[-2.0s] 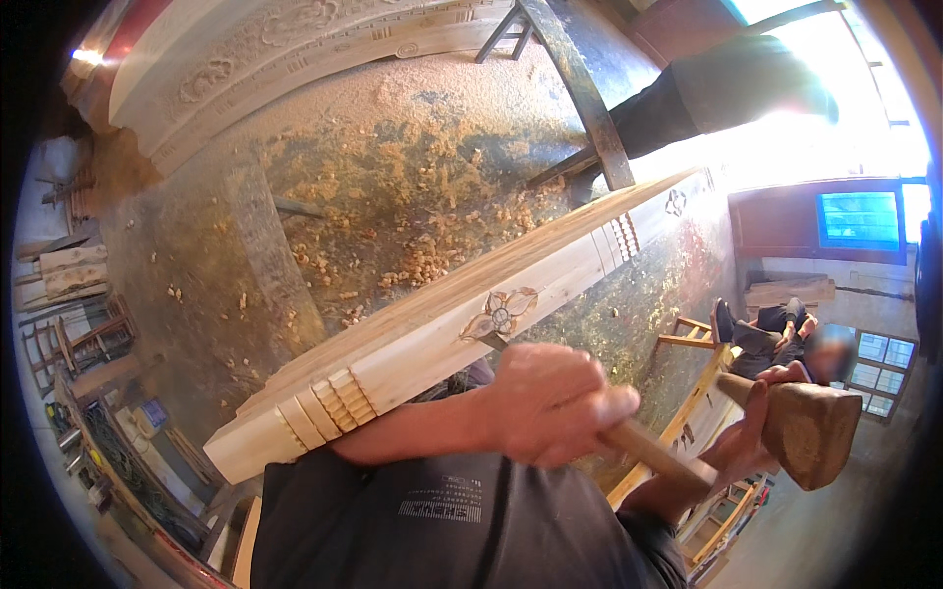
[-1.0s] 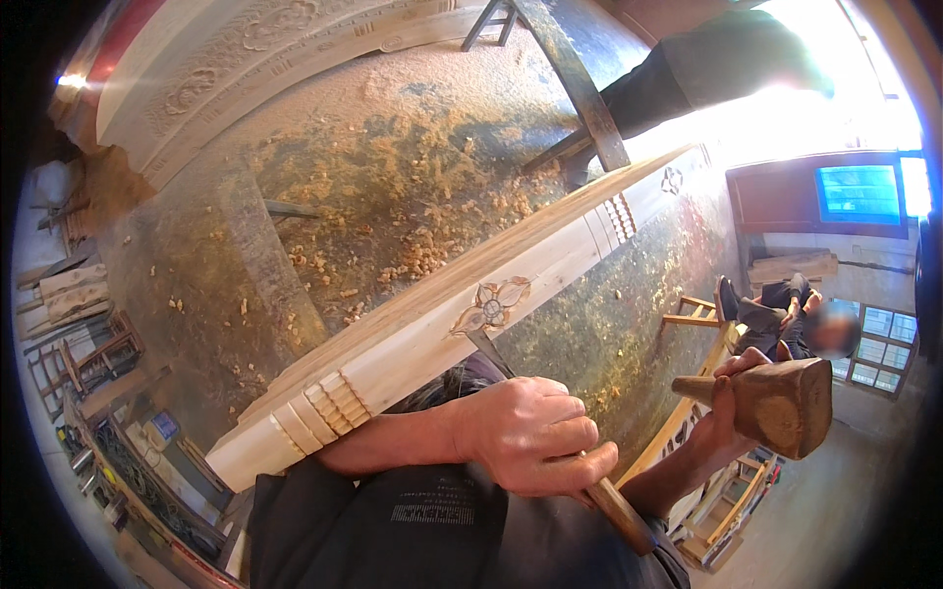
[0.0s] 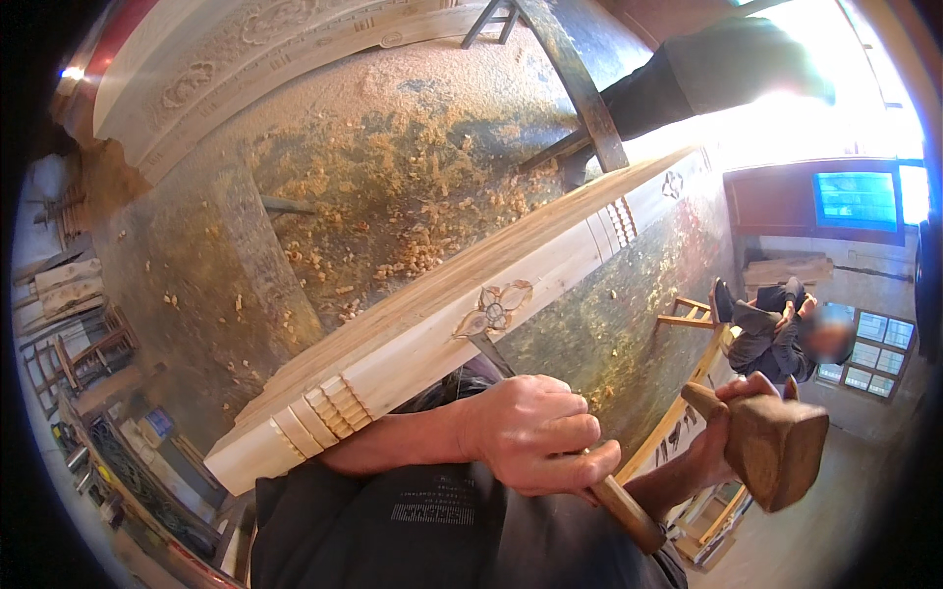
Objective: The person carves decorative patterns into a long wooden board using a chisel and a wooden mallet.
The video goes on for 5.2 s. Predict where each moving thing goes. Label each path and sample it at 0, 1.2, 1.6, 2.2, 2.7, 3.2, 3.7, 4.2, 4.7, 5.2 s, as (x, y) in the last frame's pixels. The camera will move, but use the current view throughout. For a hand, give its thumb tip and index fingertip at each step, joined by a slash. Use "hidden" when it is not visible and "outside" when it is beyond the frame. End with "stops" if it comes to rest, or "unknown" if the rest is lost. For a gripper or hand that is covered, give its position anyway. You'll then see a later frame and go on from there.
chisel with light brown wooden handle: (598, 484) (624, 431) (624, 422) (624, 418) (618, 422) (630, 491) (615, 478) (608, 471) (618, 452) (615, 436)
wooden mallet: (763, 439) (838, 487) (819, 469) (845, 464) (778, 450) (787, 424) (767, 431) (768, 434) (770, 450) (831, 480)
left hand: (600, 487)/(618, 448) (621, 461)/(627, 408) (625, 454)/(629, 398) (621, 454)/(619, 402) (621, 452)/(618, 400) (618, 500)/(630, 458) (606, 465)/(617, 446) (599, 459)/(606, 439) (613, 477)/(618, 421) (613, 471)/(614, 411)
right hand: (717, 401)/(793, 381) (830, 461)/(873, 414) (788, 421)/(839, 381) (819, 403)/(837, 387) (778, 416)/(798, 400) (743, 383)/(789, 373) (733, 409)/(774, 381) (737, 409)/(777, 382) (735, 424)/(778, 391) (833, 491)/(867, 432)

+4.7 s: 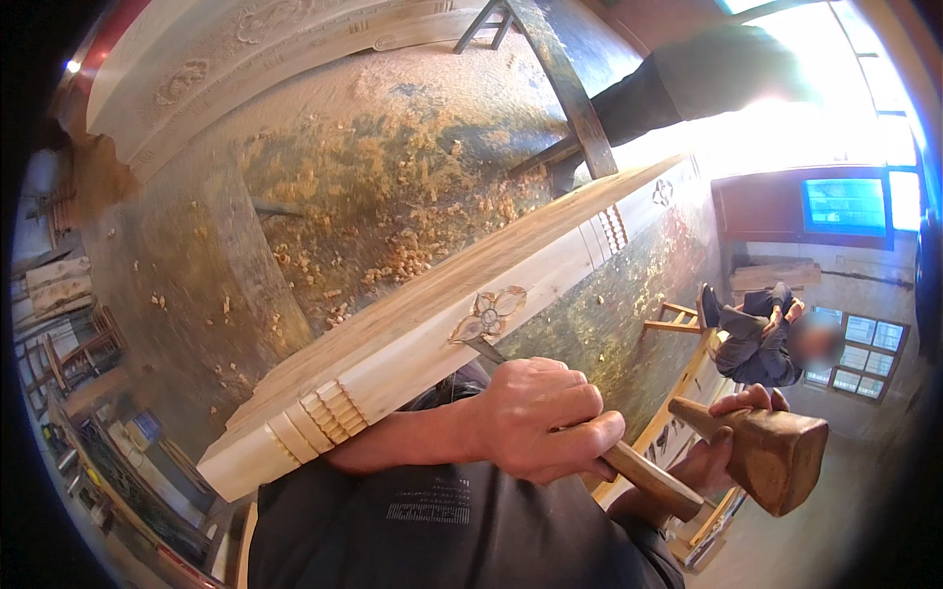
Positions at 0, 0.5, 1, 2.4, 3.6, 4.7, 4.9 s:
chisel with light brown wooden handle: (613, 454) (621, 434) (617, 426) (577, 467) (600, 431) (631, 400) (648, 421)
wooden mallet: (760, 449) (822, 477) (779, 453) (548, 356) (546, 332) (530, 404) (538, 412)
left hand: (609, 478)/(612, 423) (609, 472)/(609, 413) (603, 470)/(601, 412) (572, 437)/(592, 427) (593, 417)/(610, 403) (613, 396)/(622, 390) (632, 414)/(640, 413)
right hand: (726, 424)/(767, 393) (824, 487)/(857, 430) (784, 411)/(802, 388) (530, 374)/(541, 356) (536, 358)/(543, 337) (521, 403)/(517, 404) (532, 411)/(527, 413)

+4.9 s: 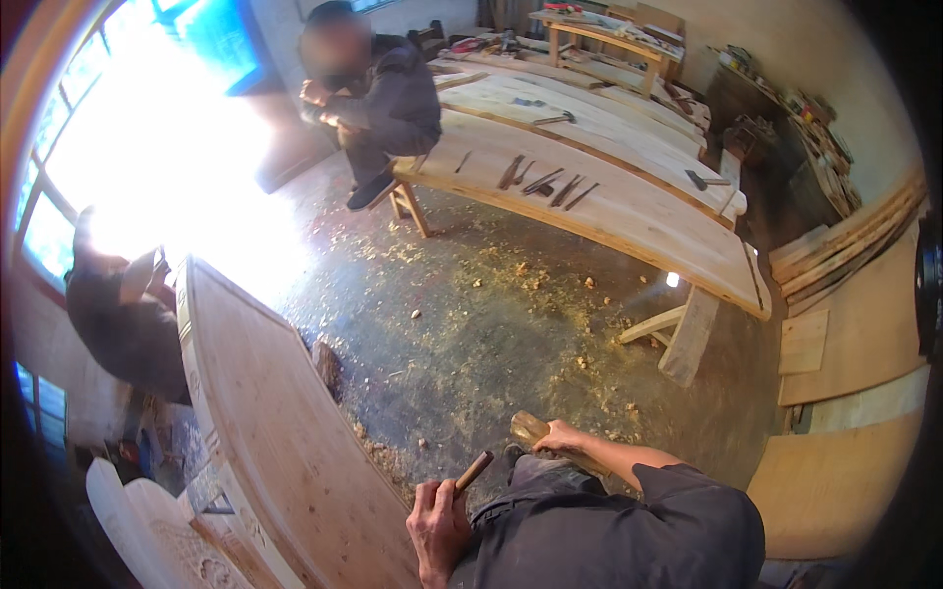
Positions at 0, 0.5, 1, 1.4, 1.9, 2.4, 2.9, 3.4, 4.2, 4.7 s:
chisel with light brown wooden handle: (460, 484) (539, 352) (572, 233) (569, 226) (603, 224) (602, 216) stops
wooden mallet: (536, 433) (614, 416) (655, 393) (647, 320) (680, 311) (675, 319) (664, 285) (668, 289) (664, 294) (659, 291)
small dark block: (545, 190) (545, 190) (545, 190) (545, 190) (545, 190) (545, 190) (545, 190) (564, 194) (588, 210) (588, 213)
left hand: (460, 495)/(455, 487) (531, 363)/(544, 344) (570, 253)/(577, 249) (561, 244)/(563, 245) (593, 238)/(596, 239) (594, 233)/(594, 235) (549, 210)/(536, 199) (564, 209)/(556, 201) (584, 216)/(577, 210) (579, 216)/(573, 215)
right hand: (533, 448)/(541, 440) (600, 422)/(607, 424) (646, 398)/(662, 402) (639, 321)/(649, 333) (671, 312)/(675, 321) (666, 318)/(673, 331) (656, 284)/(663, 294) (660, 288)/(667, 301) (656, 293)/(663, 305) (652, 291)/(659, 303)

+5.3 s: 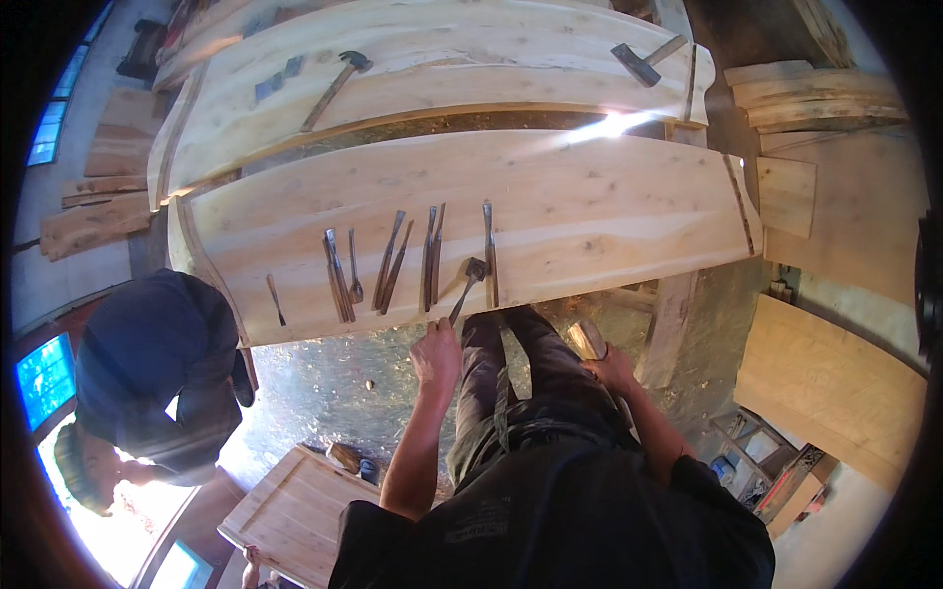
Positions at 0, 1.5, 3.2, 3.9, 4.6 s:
wooden mallet: (589, 345) (577, 229) hidden hidden (572, 516)
chisel with dark wooden handle: (458, 305) (444, 414) (537, 582) outside outside
left hand: (450, 332)/(445, 330) (466, 408)/(465, 400) (587, 550)/(589, 546) outside outside
right hand: (582, 366)/(596, 352) (591, 239)/(586, 221) (545, 576)/(538, 571) outside outside

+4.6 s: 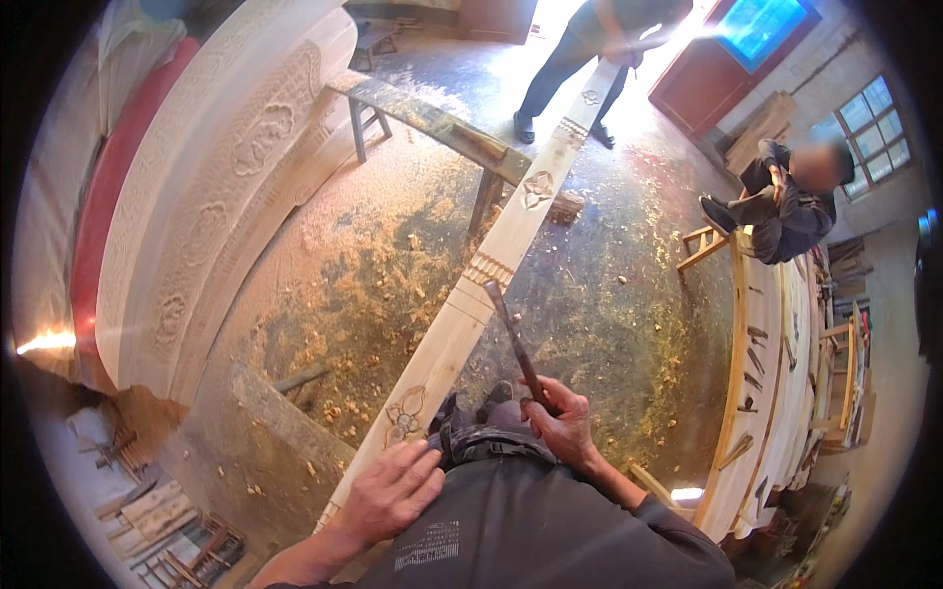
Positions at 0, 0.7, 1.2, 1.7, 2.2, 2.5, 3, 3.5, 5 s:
chisel with dark wooden handle: (520, 350) (524, 358) (534, 399) (455, 432) (554, 443) (552, 438) (551, 434) (554, 431) (555, 446)
left hand: (427, 480)/(430, 468) (425, 473)/(431, 456) (438, 480)/(447, 468) (514, 468)/(531, 442) (517, 453)/(538, 423) (518, 448)/(538, 416) (518, 444)/(539, 411) (520, 444)/(544, 411) (531, 449)/(527, 435)
right hand: (527, 404)/(523, 379) (537, 413)/(538, 387) (569, 443)/(562, 413) (570, 483)/(555, 457) (579, 463)/(556, 436) (585, 453)/(560, 430) (584, 445)/(555, 422) (585, 445)/(558, 421) (578, 455)/(556, 435)

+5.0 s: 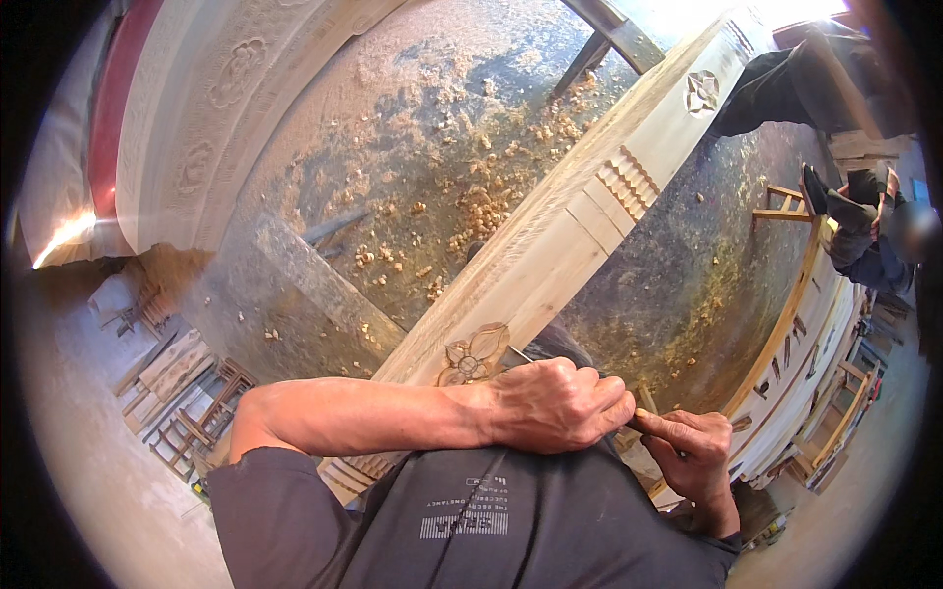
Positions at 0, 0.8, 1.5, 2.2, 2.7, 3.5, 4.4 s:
chisel with dark wooden handle: (631, 421) (625, 427) (630, 420) (636, 427) (654, 393) (656, 389) (656, 380)
left hand: (605, 416)/(607, 399) (607, 427)/(599, 407) (605, 415)/(599, 401) (602, 423)/(633, 400) (619, 397)/(657, 365) (621, 396)/(662, 361) (630, 389)/(641, 358)
right hand: (646, 434)/(638, 411) (751, 486)/(699, 412) (778, 475)/(716, 408) (645, 454)/(655, 427) (667, 412)/(661, 387) (677, 401)/(667, 379) (673, 387)/(664, 370)

